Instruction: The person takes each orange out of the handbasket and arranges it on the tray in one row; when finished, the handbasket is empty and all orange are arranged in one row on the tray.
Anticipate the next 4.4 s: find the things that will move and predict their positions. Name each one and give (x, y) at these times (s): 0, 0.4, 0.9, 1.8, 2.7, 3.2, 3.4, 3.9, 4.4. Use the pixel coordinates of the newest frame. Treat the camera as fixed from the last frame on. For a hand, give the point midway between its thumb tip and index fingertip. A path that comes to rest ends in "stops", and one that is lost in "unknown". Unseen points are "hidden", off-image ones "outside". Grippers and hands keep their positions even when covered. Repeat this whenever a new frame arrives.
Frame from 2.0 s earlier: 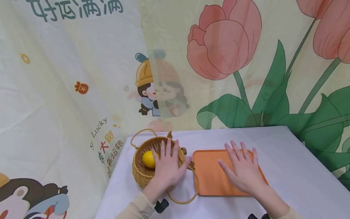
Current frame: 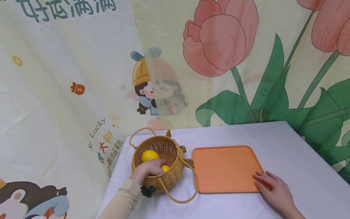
yellow-orange citrus fruit: (165, 168) (164, 169) (164, 170) (166, 144) (217, 149) (226, 154) (227, 154) (229, 151) (230, 150)
left hand: (168, 171) (169, 173) (169, 172) (169, 141) (219, 145) (225, 147) (226, 148) (230, 145) (228, 143)

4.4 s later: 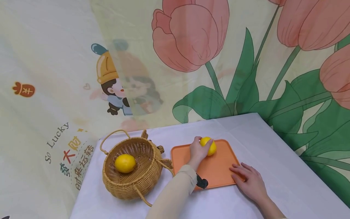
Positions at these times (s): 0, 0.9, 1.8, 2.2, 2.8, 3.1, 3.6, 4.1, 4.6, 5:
left hand: (206, 139) (206, 137) (203, 130) (200, 127) (178, 127) (158, 126) (140, 127) (133, 138) (135, 153) (132, 160)

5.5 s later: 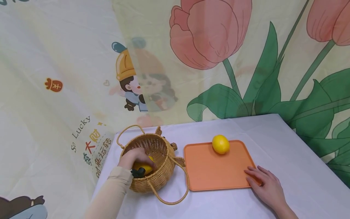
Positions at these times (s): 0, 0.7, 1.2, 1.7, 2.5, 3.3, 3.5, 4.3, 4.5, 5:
yellow-orange citrus fruit: (145, 165) (151, 155) (152, 153) (152, 155) (153, 156) (153, 156) (152, 156) (149, 150) stops
left hand: (149, 164) (153, 154) (155, 149) (154, 151) (157, 151) (156, 152) (155, 152) (153, 146) stops

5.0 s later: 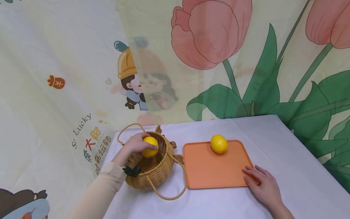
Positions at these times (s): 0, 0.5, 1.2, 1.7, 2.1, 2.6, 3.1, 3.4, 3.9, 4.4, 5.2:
yellow-orange citrus fruit: (149, 147) (150, 142) (163, 136) (173, 135) (181, 137) (187, 138) (194, 139) (198, 141) (200, 144) (202, 144) (203, 144)
left hand: (152, 143) (153, 137) (166, 130) (177, 130) (184, 133) (190, 133) (197, 135) (200, 137) (202, 139) stops

